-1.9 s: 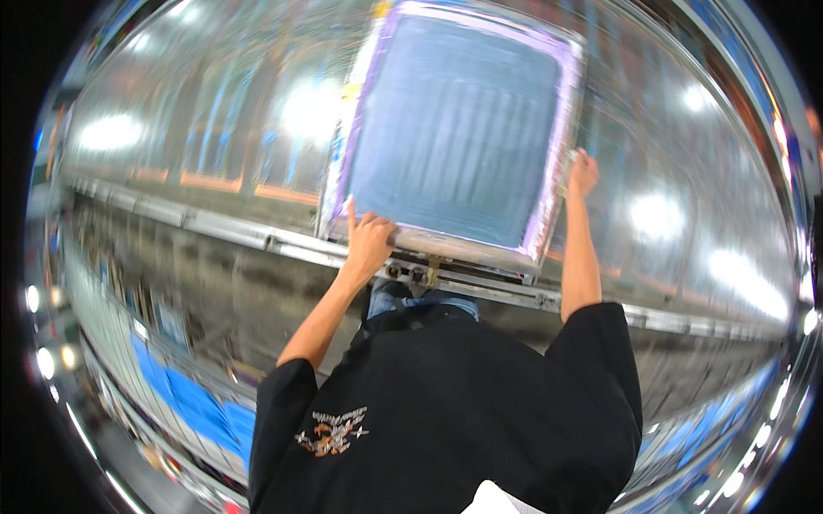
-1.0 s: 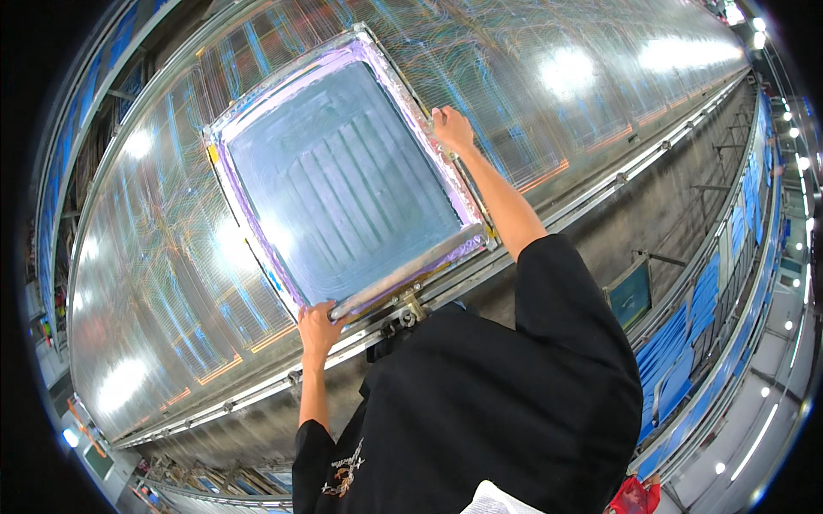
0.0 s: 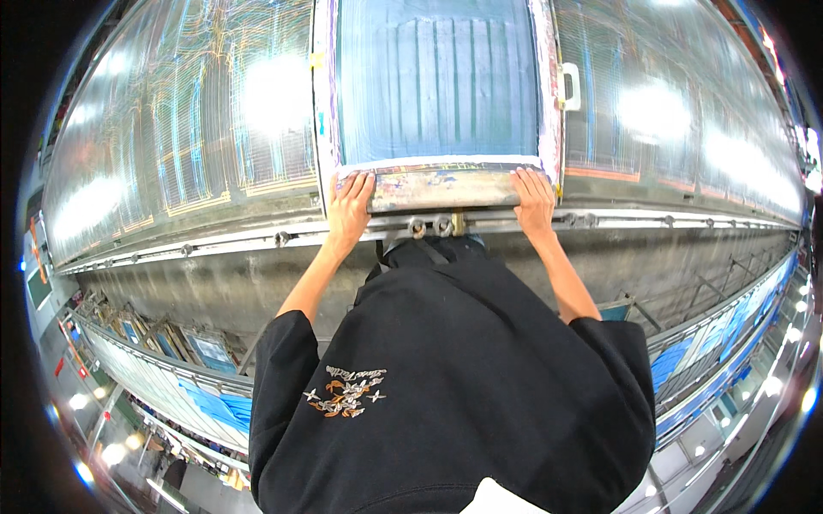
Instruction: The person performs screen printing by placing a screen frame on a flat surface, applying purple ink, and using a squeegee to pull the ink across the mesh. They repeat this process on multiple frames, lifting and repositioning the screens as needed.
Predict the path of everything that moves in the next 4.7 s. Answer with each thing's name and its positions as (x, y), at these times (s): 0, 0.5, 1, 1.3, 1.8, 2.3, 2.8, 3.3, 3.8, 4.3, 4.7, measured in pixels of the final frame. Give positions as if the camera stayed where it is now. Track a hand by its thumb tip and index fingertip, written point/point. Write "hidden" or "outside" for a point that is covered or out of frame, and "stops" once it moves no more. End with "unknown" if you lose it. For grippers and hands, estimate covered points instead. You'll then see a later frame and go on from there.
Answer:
screen printing frame with purple ink: (437, 75) (437, 75) (437, 75) (437, 75) (430, 78) (420, 49) (347, 63) (351, 71) (360, 72) stops
wooden squeegee: (445, 188) outside (432, 36) (440, 190) (450, 189) (436, 190) (369, 199) (365, 196) (366, 193) (348, 193) (346, 194)
left hand: (360, 202)/(372, 173) outside (352, 45)/(361, 32) (363, 204)/(373, 181) (366, 201)/(371, 187) (345, 211)/(355, 180) (267, 225)/(277, 198) (268, 219)/(278, 194) (269, 209)/(278, 191) (258, 210)/(267, 193) (272, 221)/(276, 191)
right hand: (522, 199)/(514, 173) outside (520, 46)/(510, 29) (524, 198)/(514, 178) (562, 60)/(556, 70) (586, 40)/(574, 46) (494, 33)/(492, 56) (496, 38)/(494, 59) (491, 49)/(506, 54) (443, 205)/(427, 181) (430, 194)/(419, 172)

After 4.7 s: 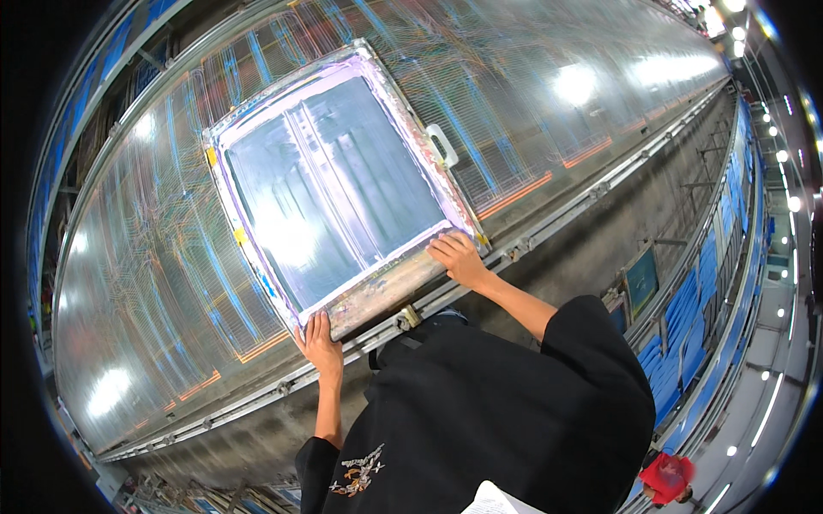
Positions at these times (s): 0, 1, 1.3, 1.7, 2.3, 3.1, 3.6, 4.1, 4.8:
screen printing frame with purple ink: (334, 193) (334, 193) (334, 193) (334, 193) (335, 188) (329, 160) (469, 96) (528, 87) (528, 88)
wooden squeegee: (383, 290) (293, 129) (352, 236) (381, 288) (411, 275) (400, 281) (553, 192) (601, 158) (581, 171)
left hand: (329, 339)/(323, 313) (233, 173)/(236, 154) (292, 284)/(290, 261) (322, 334)/(324, 314) (365, 311)/(360, 298) (361, 322)/(354, 302) (520, 228)/(515, 209) (584, 181)/(578, 169) (569, 190)/(563, 178)
right hand: (445, 259)/(429, 247) (350, 107)/(339, 95) (416, 218)/(402, 198) (441, 272)/(434, 253) (419, 124)/(428, 135) (441, 86)/(443, 102) (569, 44)/(568, 56) (596, 63)/(594, 72) (592, 72)/(588, 79)

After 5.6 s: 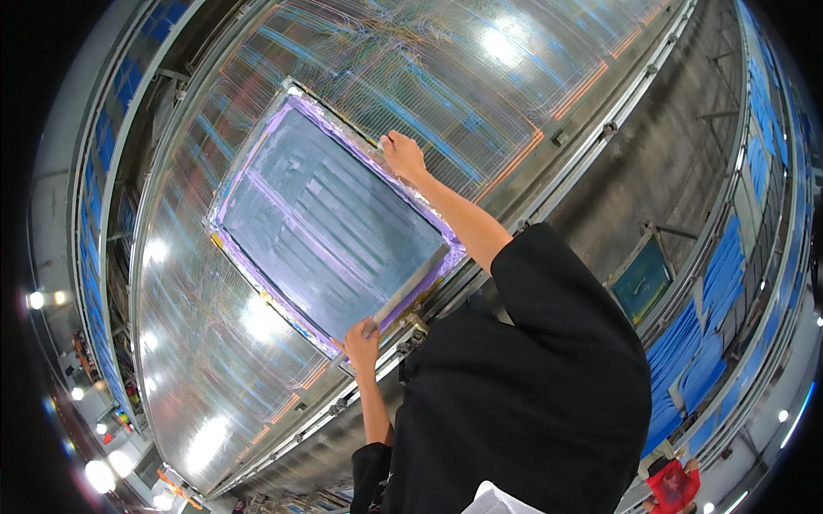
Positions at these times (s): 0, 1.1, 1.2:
wooden squeegee: (406, 293) (392, 307) (390, 306)
left hand: (378, 329)/(370, 319) (356, 350)/(348, 340) (355, 351)/(345, 338)
right hand: (383, 135)/(391, 144) (446, 253)/(433, 251) (445, 253)/(430, 250)

